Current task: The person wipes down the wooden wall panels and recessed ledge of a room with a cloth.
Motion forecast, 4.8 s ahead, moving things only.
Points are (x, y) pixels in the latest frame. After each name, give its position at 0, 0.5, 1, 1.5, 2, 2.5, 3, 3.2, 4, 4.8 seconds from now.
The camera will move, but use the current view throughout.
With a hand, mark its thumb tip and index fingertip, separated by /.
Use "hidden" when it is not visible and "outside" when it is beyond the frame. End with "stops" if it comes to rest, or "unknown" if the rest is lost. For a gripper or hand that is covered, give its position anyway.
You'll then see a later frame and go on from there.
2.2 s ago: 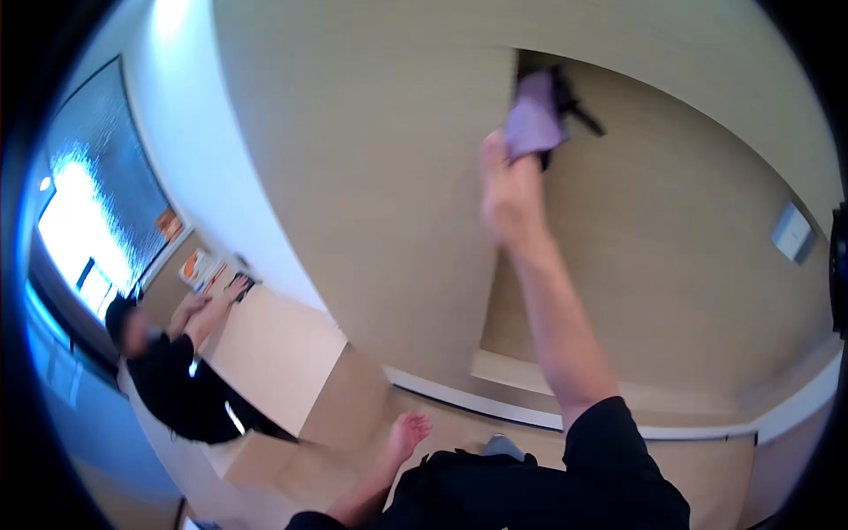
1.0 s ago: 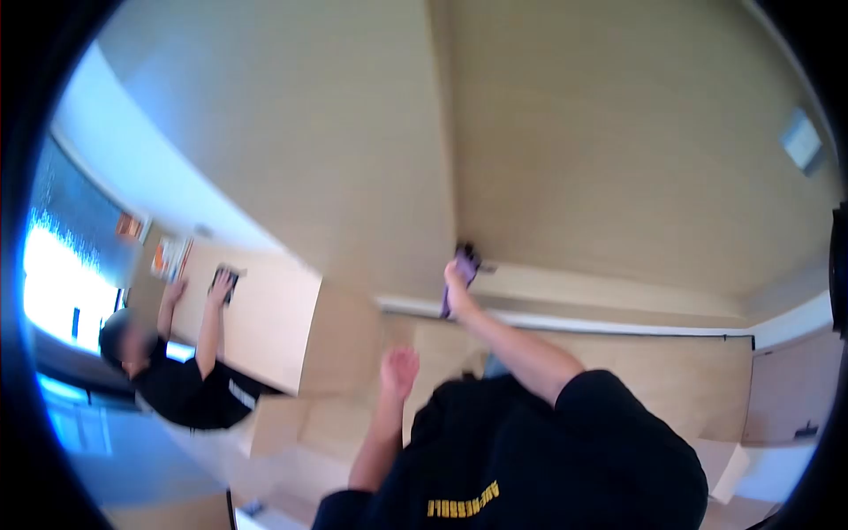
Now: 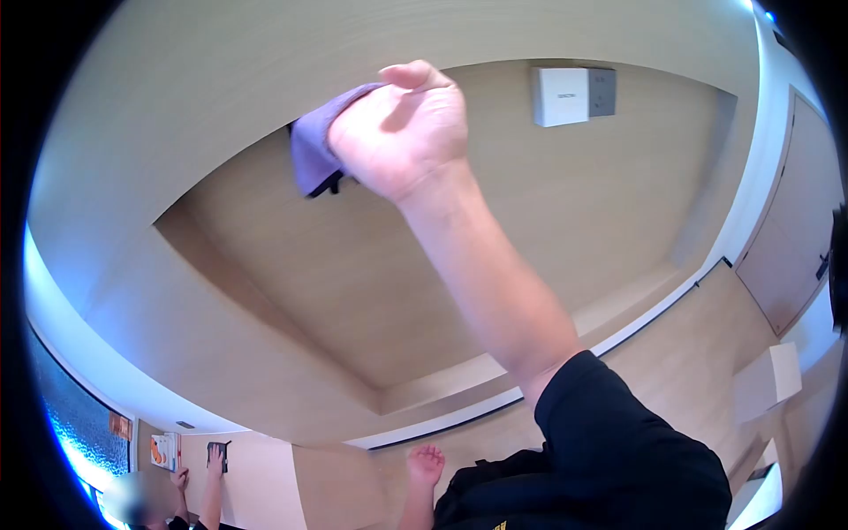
purple cloth with black trim: (322, 140) (619, 90) (701, 99) (733, 112) (707, 190) (701, 257) (699, 248) (702, 236) (722, 108) (707, 175)
left hand: (419, 445)/(426, 446) (539, 358)/(545, 359) (583, 339)/(587, 340) (667, 270)/(669, 273) (685, 191)/(689, 200) (705, 253)/(691, 255) (695, 241)/(689, 239) (694, 227)/(692, 228) (730, 112)/(725, 119) (720, 179)/(718, 193)
right hand: (396, 69)/(325, 52) (680, 70)/(626, 44) (729, 87)/(710, 70) (752, 110)/(739, 96) (718, 177)/(705, 175) (734, 202)/(726, 202) (771, 184)/(759, 173) (760, 180)/(751, 171) (723, 265)/(718, 263) (716, 237)/(711, 237)

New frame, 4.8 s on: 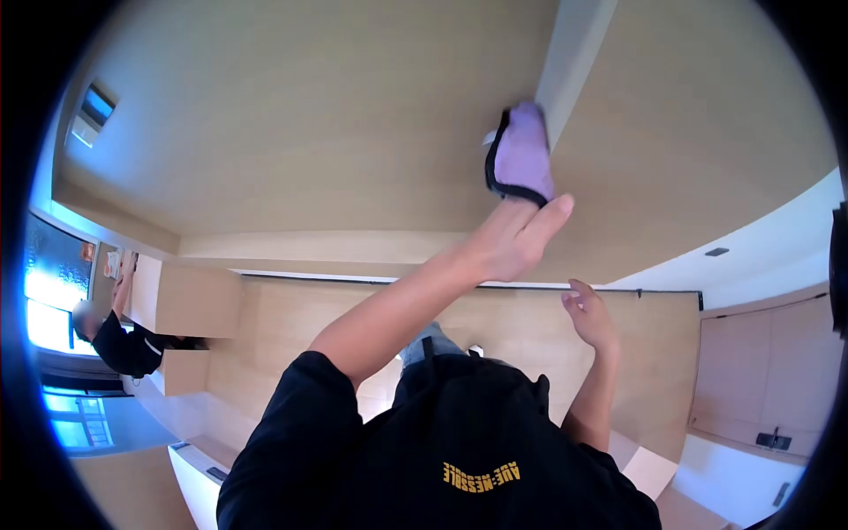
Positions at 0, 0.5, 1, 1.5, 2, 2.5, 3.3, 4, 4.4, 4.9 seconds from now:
purple cloth with black trim: (519, 155) (478, 226) (349, 233) (455, 250) (331, 247) (416, 253) (274, 245) (286, 239) (384, 218) (416, 235)
left hand: (569, 195)/(549, 227) (494, 237)/(503, 247) (382, 237)/(381, 236) (471, 276)/(462, 242) (352, 262)/(333, 235) (421, 285)/(420, 245) (273, 256)/(274, 239) (284, 262)/(278, 242) (368, 257)/(366, 221) (353, 273)/(335, 233)
right hand: (565, 295)/(572, 283) (554, 337)/(565, 330) (549, 335)/(560, 326) (521, 347)/(531, 335) (520, 343)/(531, 335) (419, 286)/(421, 270) (291, 260)/(285, 239) (306, 251)/(300, 231) (415, 246)/(405, 214) (414, 268)/(405, 233)

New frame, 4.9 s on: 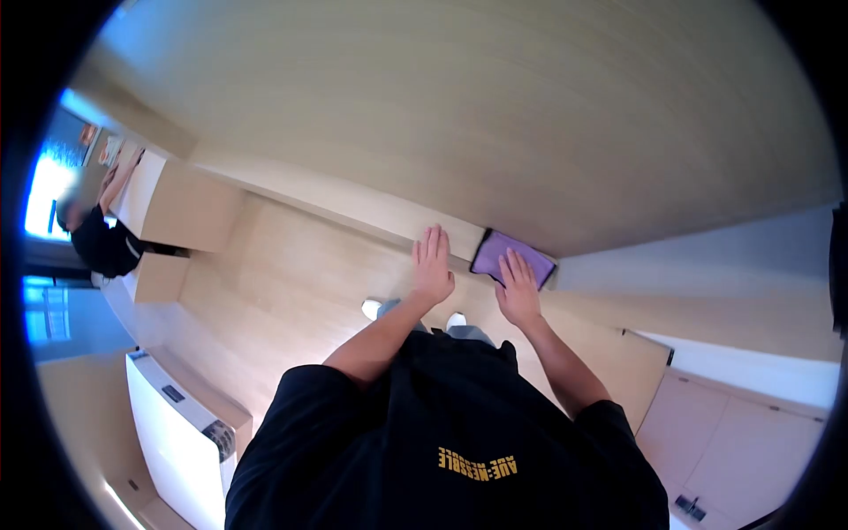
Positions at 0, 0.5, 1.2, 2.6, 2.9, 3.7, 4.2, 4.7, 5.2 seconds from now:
purple cloth with black trim: (513, 262) (417, 222) (301, 380) (292, 434) (329, 438) (528, 509) (598, 515) (548, 497) (487, 477)
left hand: (445, 271)/(443, 232) (330, 282)/(322, 266) (319, 446)/(321, 443) (282, 466)/(287, 462) (283, 486)/(289, 484) (377, 460)/(375, 447) (535, 512)/(555, 506) (415, 468)/(438, 451) (408, 464)/(440, 450)
right hand: (501, 287)/(505, 257) (410, 244)/(400, 215) (297, 385)/(273, 360) (285, 434)/(267, 414) (322, 438)/(304, 421) (511, 511)/(519, 504) (581, 521)/(599, 508) (508, 506)/(538, 490) (457, 484)/(479, 468)

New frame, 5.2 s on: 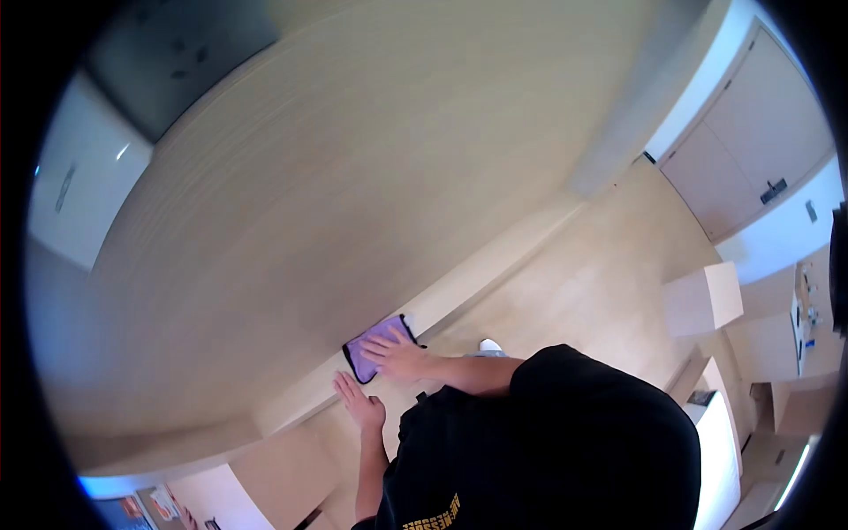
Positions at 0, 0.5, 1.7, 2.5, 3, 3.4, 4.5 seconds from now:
purple cloth with black trim: (382, 347) (524, 241) (431, 308) (289, 424) (275, 430) (310, 391) (323, 438)
left hand: (369, 399)/(344, 373) (370, 385)/(339, 374) (361, 398)/(334, 381) (343, 482)/(331, 480) (357, 499)/(352, 496) (348, 441)/(344, 437) (308, 434)/(304, 435)
right hand: (380, 370)/(364, 351) (518, 252)/(518, 232) (420, 315)/(420, 294) (298, 436)/(278, 427) (286, 440)/(266, 436) (324, 402)/(300, 398) (331, 431)/(316, 427)

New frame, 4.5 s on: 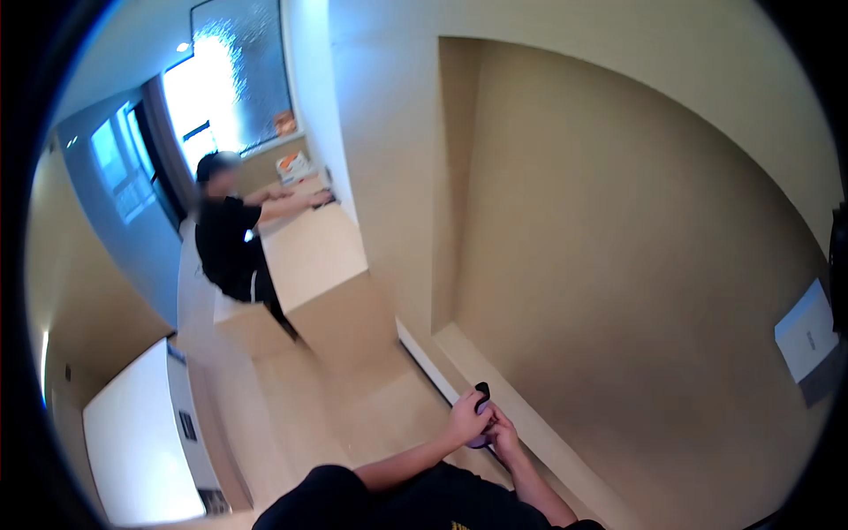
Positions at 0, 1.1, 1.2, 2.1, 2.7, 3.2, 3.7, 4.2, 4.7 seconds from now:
purple cloth with black trim: (480, 419) (603, 246) (599, 238) (588, 135) (743, 227) (785, 281) (780, 284) (629, 171) (500, 143)
left hand: (490, 407)/(484, 400) (485, 392)/(494, 375) (489, 395)/(498, 381) (466, 398)/(472, 392) (498, 417)/(506, 413) (514, 415)/(524, 412) (508, 416)/(514, 412) (468, 398)/(474, 394) (418, 397)/(422, 393)
right hand: (486, 425)/(483, 405) (577, 250)/(586, 216) (584, 237)/(589, 201) (574, 148)/(566, 120) (737, 228)/(737, 193) (778, 263)/(795, 236) (764, 260)/(784, 244) (592, 152)/(620, 132) (480, 148)/(481, 111)

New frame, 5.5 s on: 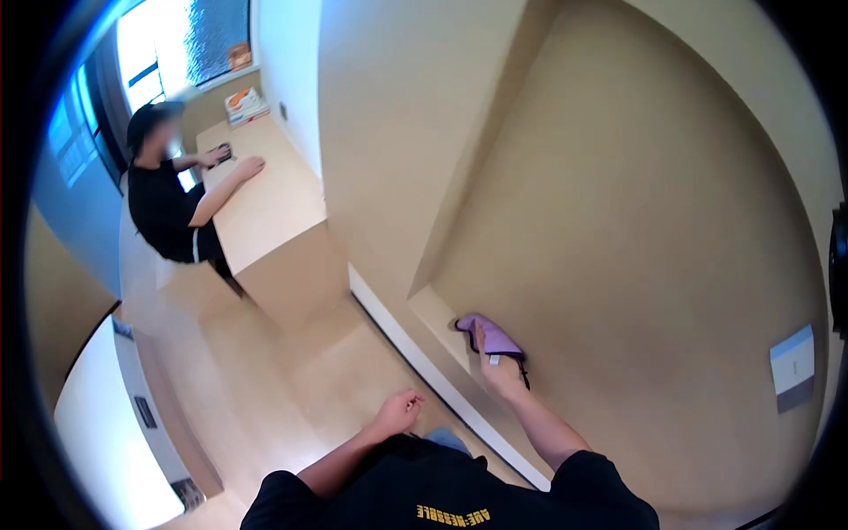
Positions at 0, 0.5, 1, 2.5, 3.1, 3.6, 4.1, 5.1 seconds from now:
purple cloth with black trim: (492, 341) (712, 167) (496, 348) (547, 380) (559, 361) (732, 342) (587, 368) (710, 359)
left hand: (419, 402)/(422, 399) (468, 400)/(471, 397) (422, 382)/(426, 375) (456, 377)/(471, 342) (457, 371)/(473, 340) (458, 364)/(475, 333) (458, 361)/(473, 328) (462, 354)/(471, 324)
right hand: (481, 341)/(487, 324) (684, 155)/(727, 132) (487, 348)/(489, 322) (540, 374)/(533, 366) (556, 371)/(562, 347) (710, 302)/(749, 298) (597, 373)/(601, 359) (683, 357)/(698, 357)

